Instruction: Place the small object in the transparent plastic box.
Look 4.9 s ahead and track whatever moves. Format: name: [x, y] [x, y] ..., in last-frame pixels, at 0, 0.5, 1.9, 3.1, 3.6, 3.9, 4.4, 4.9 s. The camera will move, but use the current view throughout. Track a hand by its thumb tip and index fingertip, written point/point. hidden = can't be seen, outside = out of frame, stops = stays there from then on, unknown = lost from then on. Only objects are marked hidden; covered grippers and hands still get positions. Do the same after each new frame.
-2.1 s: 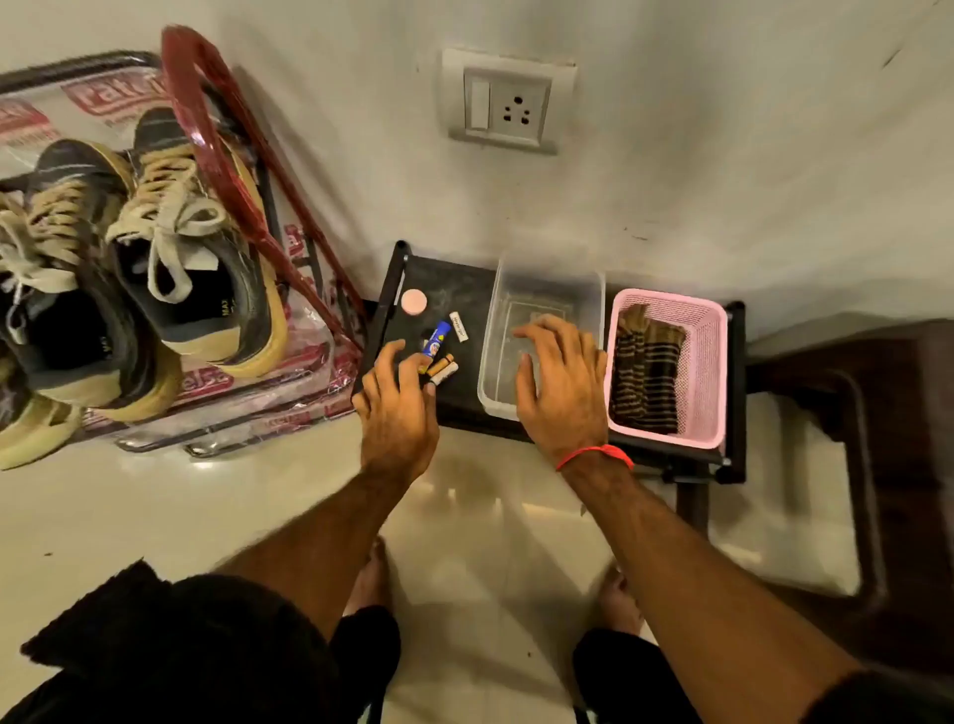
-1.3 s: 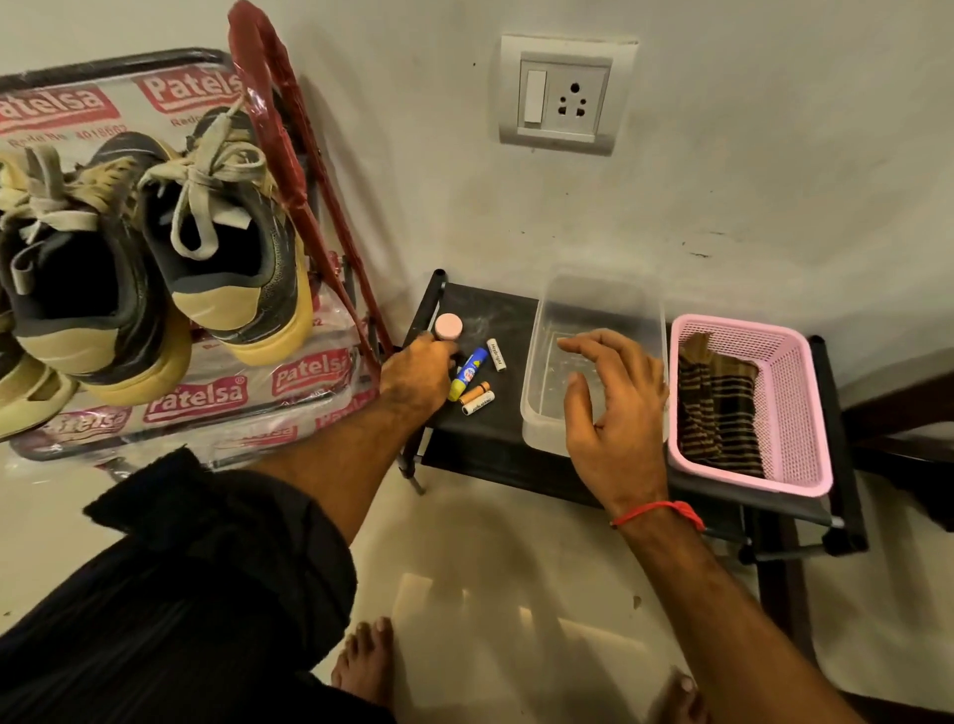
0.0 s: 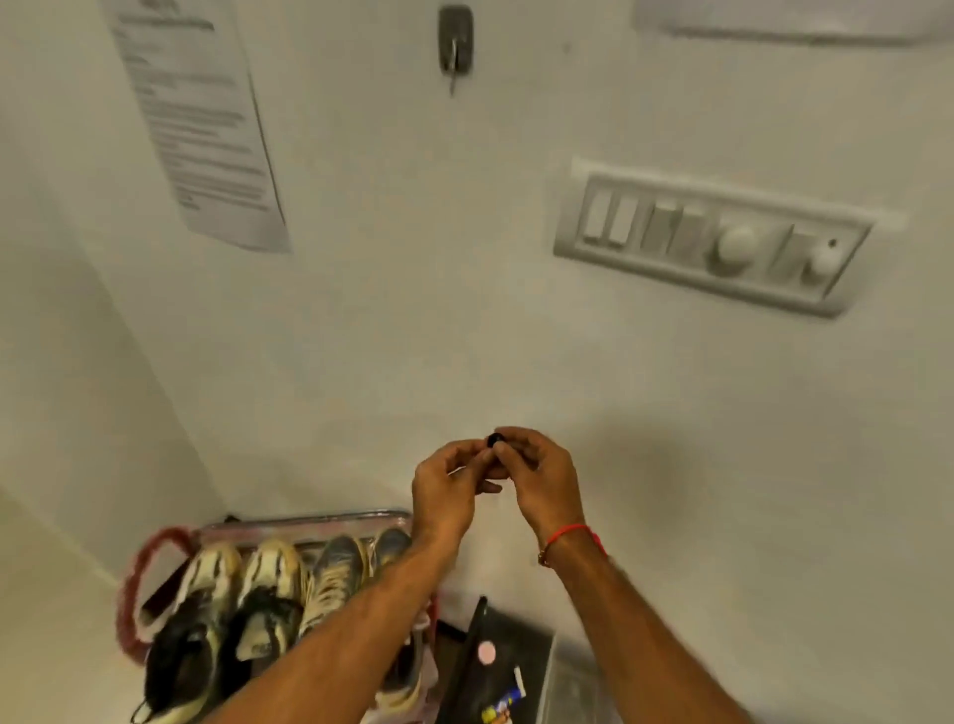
black-headed key: [493, 442] [418, 158] [453, 121] hidden hidden hidden hidden hidden
blue and yellow glue stick: [502, 705] [502, 705] [502, 705] [502, 705] [502, 705] [501, 721] [542, 697] [568, 719]
orange battery: outside outside outside outside outside outside [547, 701] outside
left hand: [483, 448]/[485, 442] [407, 177]/[412, 178] [450, 221]/[454, 230] [487, 723]/[491, 715] outside/[489, 705] outside/[485, 720] [546, 707]/[541, 700] [562, 710]/[557, 690]
right hand: [497, 443]/[492, 432] [411, 169]/[398, 168] [501, 209]/[489, 192] outside/[555, 716] outside outside outside outside

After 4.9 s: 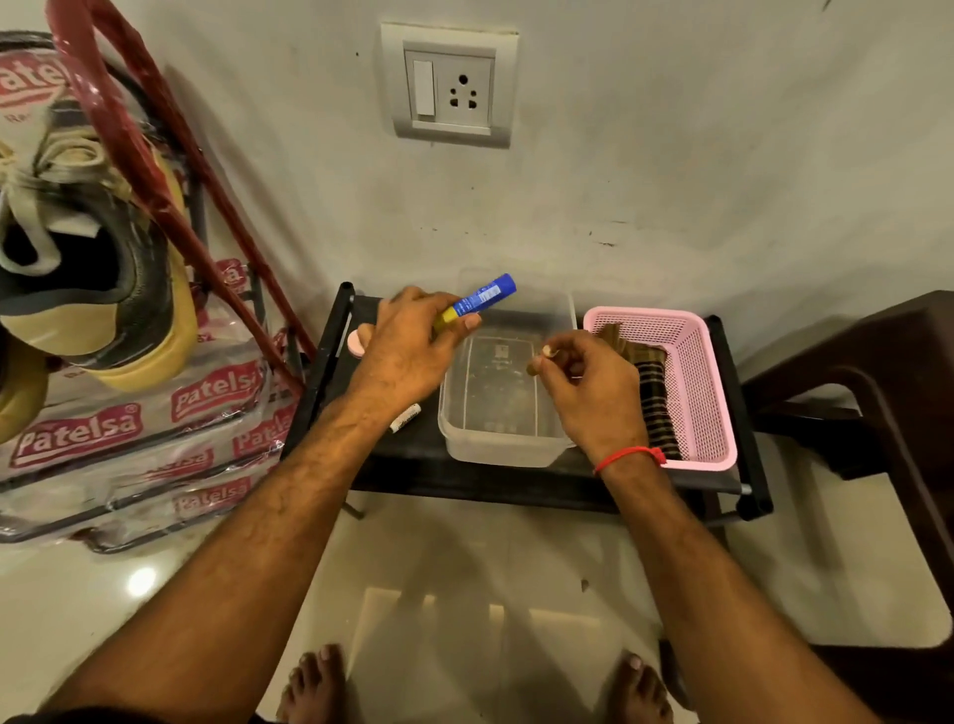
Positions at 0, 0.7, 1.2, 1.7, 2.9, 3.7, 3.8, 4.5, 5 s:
blue and yellow glue stick: [479, 299] [477, 406] stops
orange battery: [550, 351] [484, 424] stops
white battery: [405, 417] [405, 417] [411, 369] [517, 345] hidden hidden hidden hidden [533, 349]
white battery: [424, 364] [424, 364] [424, 364] [424, 364] [513, 342] [512, 427] stops
small round pink container: [356, 343] [356, 343] [356, 343] [356, 343] [356, 343] [384, 354] [384, 358] [510, 310] [540, 383]
left hand: [476, 315]/[467, 303] [419, 315]/[421, 341] [416, 378]/[409, 382] [400, 346]/[416, 337] [465, 318]/[463, 315] [386, 375]/[369, 341] [392, 376]/[371, 344] [512, 340]/[495, 283] [495, 352]/[499, 325]
right hand: [540, 358]/[546, 351] [517, 364]/[508, 358] [474, 343]/[468, 329] [510, 347]/[514, 340] [521, 344]/[525, 334] [517, 353]/[514, 347] [515, 353]/[513, 348] [517, 324]/[525, 304] [539, 383]/[548, 357]

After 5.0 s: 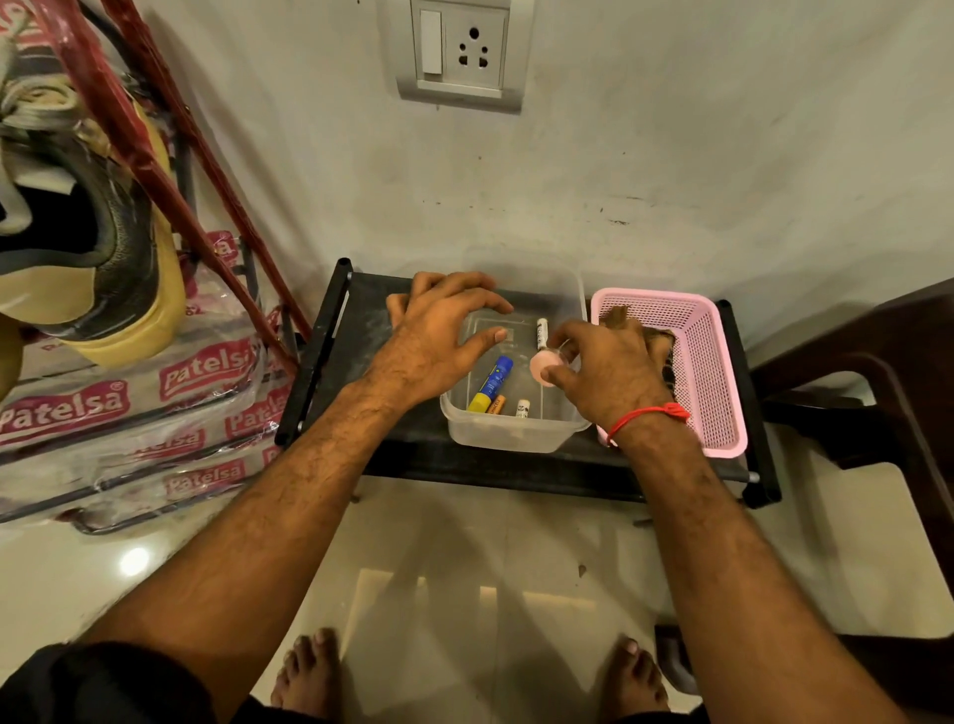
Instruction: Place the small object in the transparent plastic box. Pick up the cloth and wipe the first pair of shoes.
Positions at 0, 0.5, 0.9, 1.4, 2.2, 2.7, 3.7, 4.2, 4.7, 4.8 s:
small round pink container: [546, 366] [484, 347] stops
transparent plastic box: [516, 355] [516, 355] [509, 350] [458, 344] [450, 342] stops
brown and black checked cloth: [653, 358] [653, 358] [653, 358] [653, 358] [666, 383] [668, 385] hidden hidden hidden hidden
left hand: [501, 333]/[506, 305] [477, 320]/[453, 284] [442, 363]/[443, 322] [396, 351]/[387, 321] [612, 379]/[614, 362] [599, 364]/[600, 351] [375, 697]/[464, 595] outside/[410, 648] [13, 399]/[41, 365] [4, 349]/[37, 309]
right hand: [546, 366]/[556, 339] [569, 348]/[584, 316] [565, 357]/[564, 334] [511, 360]/[516, 327] [675, 400]/[681, 388] [671, 354]/[664, 356] outside outside [472, 572]/[445, 453] [465, 560]/[429, 453]

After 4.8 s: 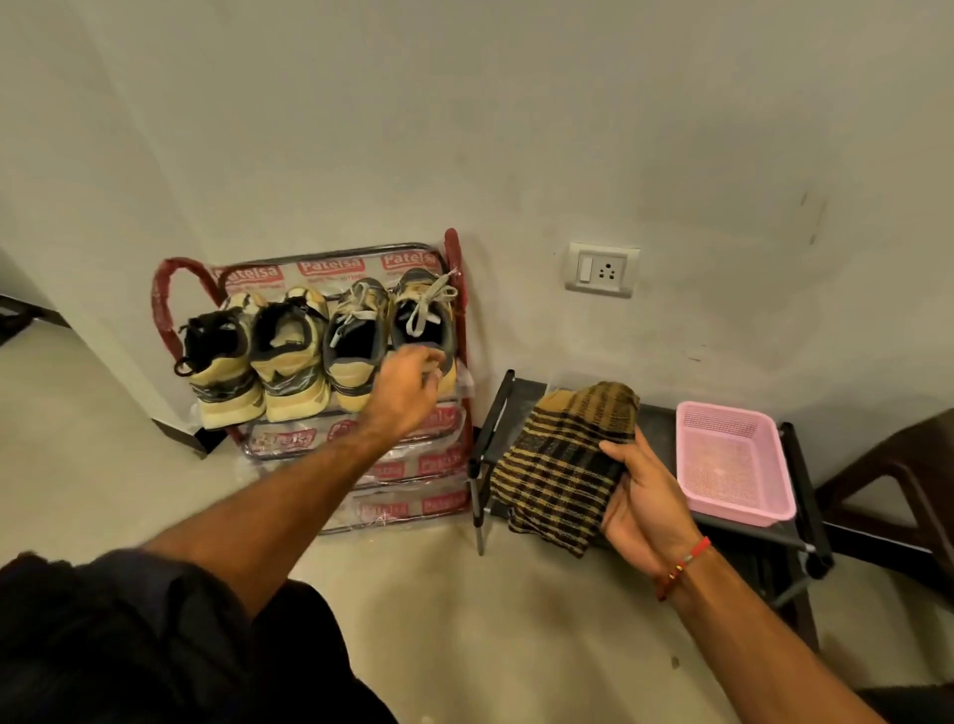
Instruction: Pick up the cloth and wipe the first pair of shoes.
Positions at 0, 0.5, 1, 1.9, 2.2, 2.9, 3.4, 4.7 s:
brown and black checked cloth: [565, 464] [579, 451] [615, 443] [692, 452] [690, 440] [657, 483] [642, 497] [675, 466]
grey sneaker with yellow sole: [423, 325] [431, 324] [429, 286] [608, 493] [584, 513] [583, 504] [570, 511] [571, 520]
left hand: [435, 370]/[440, 360] [455, 328]/[427, 346] [415, 178]/[414, 229] [591, 467]/[589, 436] [568, 451]/[576, 435] [580, 462]/[590, 455] [579, 468]/[592, 468] [580, 461]/[583, 473]
right hand: [602, 446]/[590, 410] [611, 437]/[590, 423] [649, 422]/[624, 409] [688, 439]/[688, 415] [706, 428]/[716, 399] [647, 476]/[628, 436] [634, 487]/[620, 454] [706, 438]/[683, 430]

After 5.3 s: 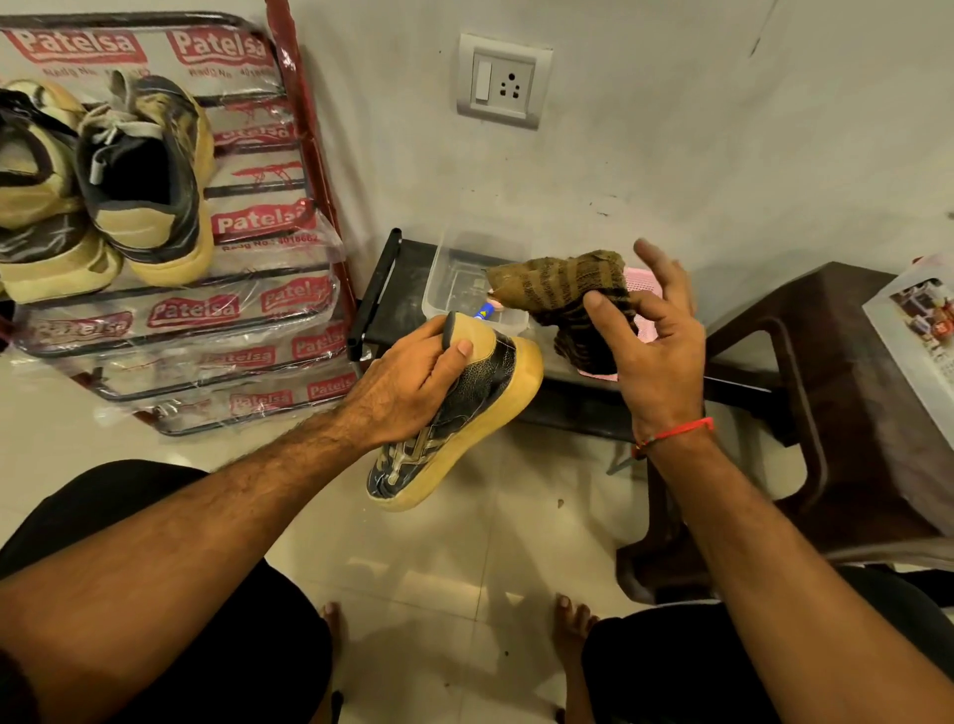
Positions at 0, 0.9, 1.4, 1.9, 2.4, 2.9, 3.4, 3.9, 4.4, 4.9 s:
brown and black checked cloth: [574, 303] [647, 300] [656, 326] [557, 375] [539, 388] [543, 396] [507, 391] [519, 377] [506, 397] [510, 413]
grey sneaker with yellow sole: [456, 409] [457, 418] [458, 421] [450, 412] [452, 420] [452, 426] [445, 433] [449, 439] [443, 442] [442, 422]
left hand: [466, 338]/[473, 352] [470, 346]/[474, 359] [473, 351]/[478, 357] [457, 334]/[466, 347] [469, 348]/[483, 356] [471, 361]/[488, 360] [460, 337]/[476, 367] [463, 335]/[476, 368] [458, 348]/[468, 379] [468, 373]/[483, 370]
right hand: [597, 296]/[594, 285] [661, 272]/[676, 289] [709, 255]/[691, 256] [531, 362]/[524, 305] [514, 365]/[495, 333] [512, 359]/[499, 328] [487, 400]/[471, 367] [503, 365]/[494, 331] [485, 390]/[471, 360] [491, 358]/[479, 327]

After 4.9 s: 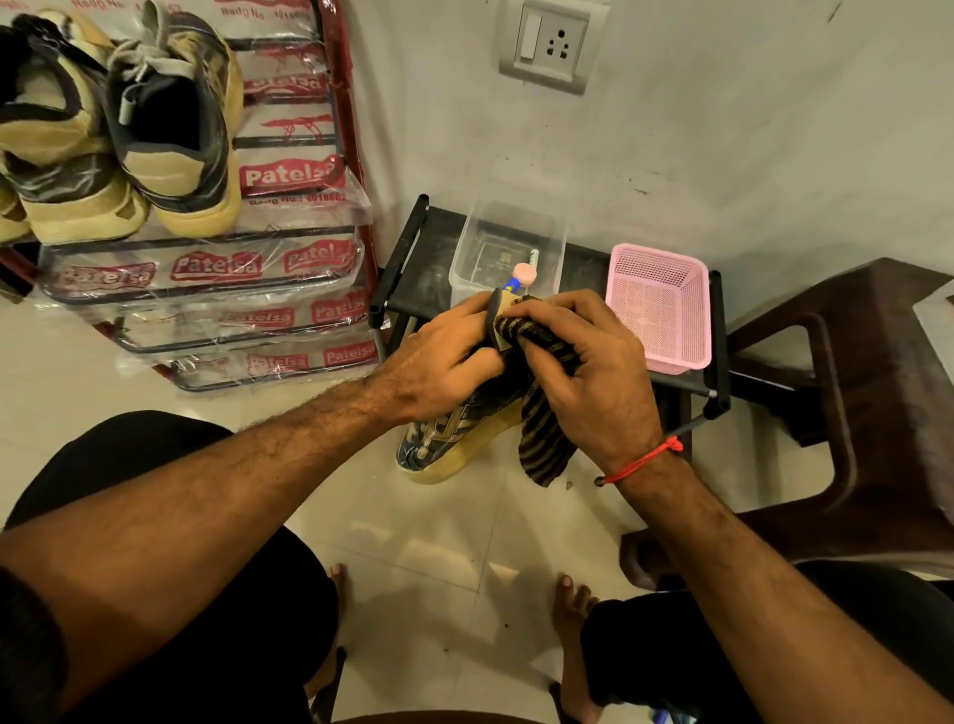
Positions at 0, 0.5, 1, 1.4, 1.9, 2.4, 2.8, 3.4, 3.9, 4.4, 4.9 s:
brown and black checked cloth: [543, 391] [582, 379] [537, 382] [523, 397] [545, 366] [543, 371] [500, 391] [499, 400] [531, 365] [578, 350] [518, 391]
grey sneaker with yellow sole: [468, 396] [497, 376] [491, 379] [486, 390] [483, 411] [490, 400] [474, 414] [472, 431] [490, 411] [528, 409] [488, 367]
left hand: [498, 346]/[513, 346] [520, 354]/[529, 326] [493, 299]/[508, 279] [477, 284]/[492, 286] [485, 286]/[496, 302] [490, 268]/[507, 278] [498, 282]/[512, 291] [508, 305]/[520, 321] [492, 282]/[498, 299] [538, 326]/[513, 353] [485, 286]/[498, 310]
right hand: [528, 333]/[516, 299] [570, 309]/[570, 282] [516, 349]/[521, 317] [497, 366]/[505, 336] [506, 364]/[514, 335] [519, 340]/[526, 309] [478, 374]/[483, 340] [481, 387]/[480, 351] [504, 353]/[504, 321] [563, 311]/[567, 285] [492, 381]/[488, 349]

